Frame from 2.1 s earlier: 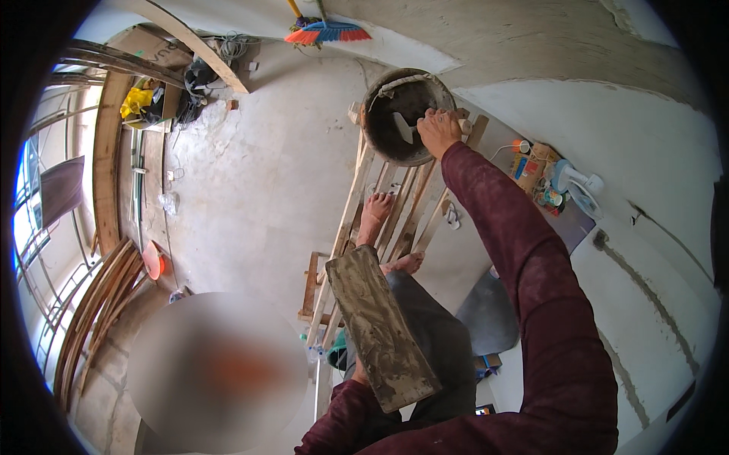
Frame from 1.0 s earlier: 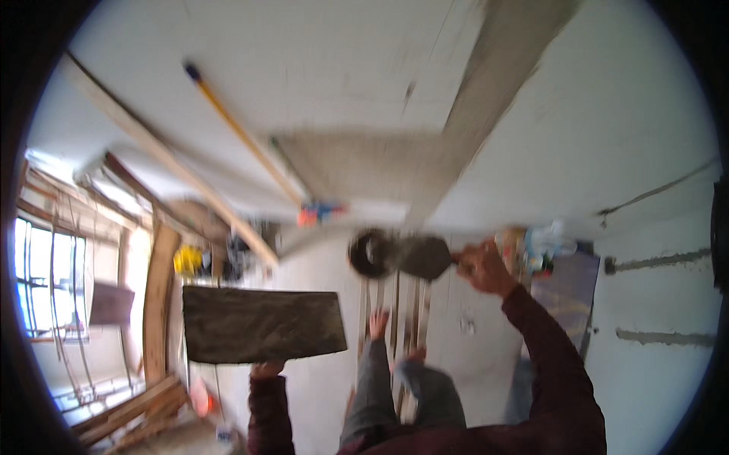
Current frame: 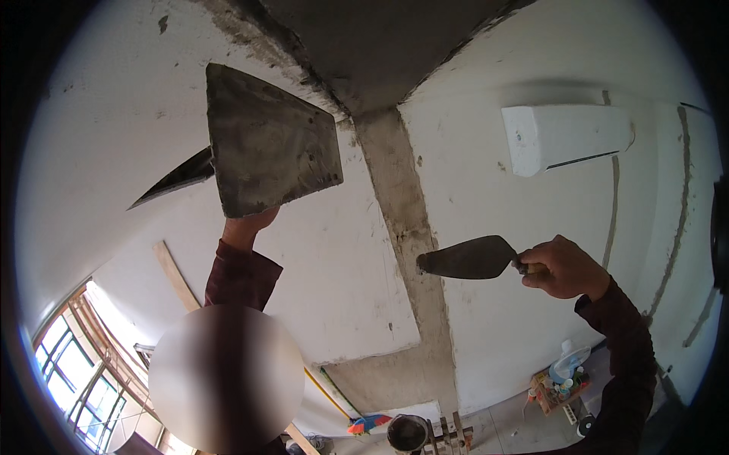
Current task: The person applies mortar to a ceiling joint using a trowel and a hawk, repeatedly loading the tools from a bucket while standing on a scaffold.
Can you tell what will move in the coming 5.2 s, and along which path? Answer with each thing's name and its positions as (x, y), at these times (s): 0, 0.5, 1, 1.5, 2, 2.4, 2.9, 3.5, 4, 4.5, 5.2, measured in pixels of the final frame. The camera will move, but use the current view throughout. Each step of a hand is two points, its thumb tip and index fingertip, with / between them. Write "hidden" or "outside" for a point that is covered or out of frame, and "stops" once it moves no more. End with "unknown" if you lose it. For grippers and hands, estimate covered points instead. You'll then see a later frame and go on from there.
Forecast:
pointed steel trowel: (480, 258) (489, 259) (489, 246) (471, 200) (489, 196) (482, 201) (466, 160) (427, 104) (403, 109) (375, 94) (402, 105)
rectangular mortar hawk: (271, 142) (285, 116) (293, 107) (300, 105) (315, 98) (304, 103) (296, 99) (293, 100) (266, 103) (241, 108) (255, 106)
left hand: (270, 177)/(268, 152) (283, 158)/(287, 139) (289, 145)/(292, 131) (298, 137)/(302, 115) (305, 138)/(315, 112) (301, 136)/(311, 112) (296, 139)/(297, 121) (298, 142)/(302, 124) (275, 158)/(291, 136) (267, 164)/(283, 142) (270, 166)/(287, 141)
right hand: (528, 283)/(525, 266) (536, 286)/(534, 268) (543, 274)/(539, 256) (532, 237)/(533, 222) (546, 237)/(547, 218) (540, 241)/(540, 222) (524, 207)/(526, 190) (483, 143)/(502, 150) (446, 142)/(456, 151) (418, 120)/(423, 127) (443, 132)/(453, 131)

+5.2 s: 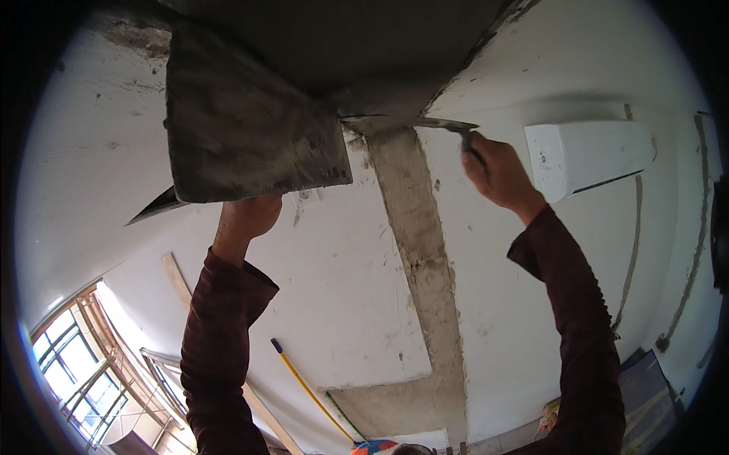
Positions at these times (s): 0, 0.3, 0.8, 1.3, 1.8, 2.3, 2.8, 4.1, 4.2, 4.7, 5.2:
pointed steel trowel: (416, 122) (401, 94) (386, 133) (400, 120) (372, 103) (377, 108) (391, 108) (427, 130) (424, 116) (438, 68) (426, 120)
rectangular mortar hawk: (251, 123) (255, 126) (234, 133) (227, 135) (237, 130) (265, 129) (275, 127) (274, 114) (279, 112) (288, 116) (291, 128)
left hand: (268, 189)/(284, 162) (267, 187)/(284, 163) (259, 192)/(276, 166) (257, 193)/(273, 167) (263, 190)/(279, 162) (272, 196)/(291, 169) (277, 180)/(292, 157) (277, 172)/(296, 155) (278, 171)/(299, 152) (295, 162)/(301, 145) (287, 167)/(300, 152)
right hand: (463, 153)/(474, 152) (460, 124)/(471, 125) (407, 171)/(412, 174) (425, 158)/(430, 162) (407, 131)/(412, 137) (406, 148)/(413, 154) (421, 159)/(430, 168) (472, 162)/(490, 159) (473, 149)/(490, 146) (508, 116)/(537, 118) (467, 171)/(478, 186)

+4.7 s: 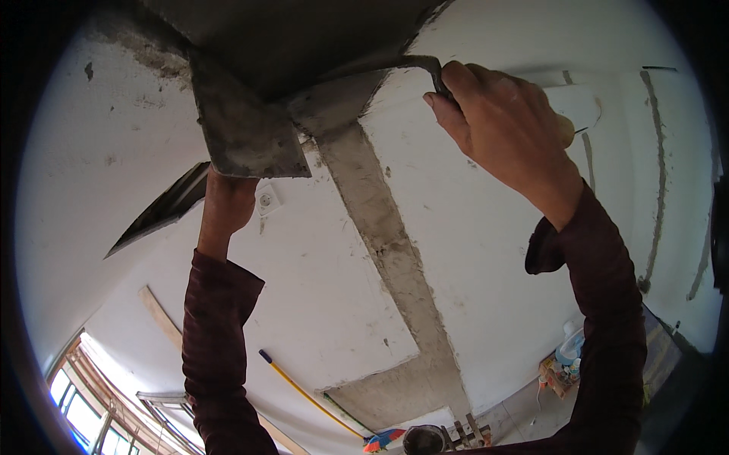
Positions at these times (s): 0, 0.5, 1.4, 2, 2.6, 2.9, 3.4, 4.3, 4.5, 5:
pointed steel trowel: (376, 66) (369, 112) (346, 104) (365, 119) (385, 73) (369, 116) (316, 94) (327, 113) (346, 132) (335, 120)
rectangular mortar hawk: (246, 125) (250, 136) (217, 136) (223, 127) (244, 120) (238, 123) (211, 125) (211, 125) (215, 128) (198, 131)
left hand: (257, 166)/(261, 150) (251, 173)/(261, 157) (232, 197)/(247, 170) (234, 186)/(250, 164) (257, 172)/(265, 153) (245, 172)/(259, 155) (238, 181)/(256, 160) stops
right hand: (439, 97)/(464, 95) (411, 149)/(423, 161) (383, 141)/(395, 147) (413, 144)/(427, 143) (456, 111)/(479, 114) (406, 149)/(416, 158) (349, 119)/(360, 125) (351, 136)/(360, 140) (371, 155)/(380, 161) (370, 147)/(380, 153)

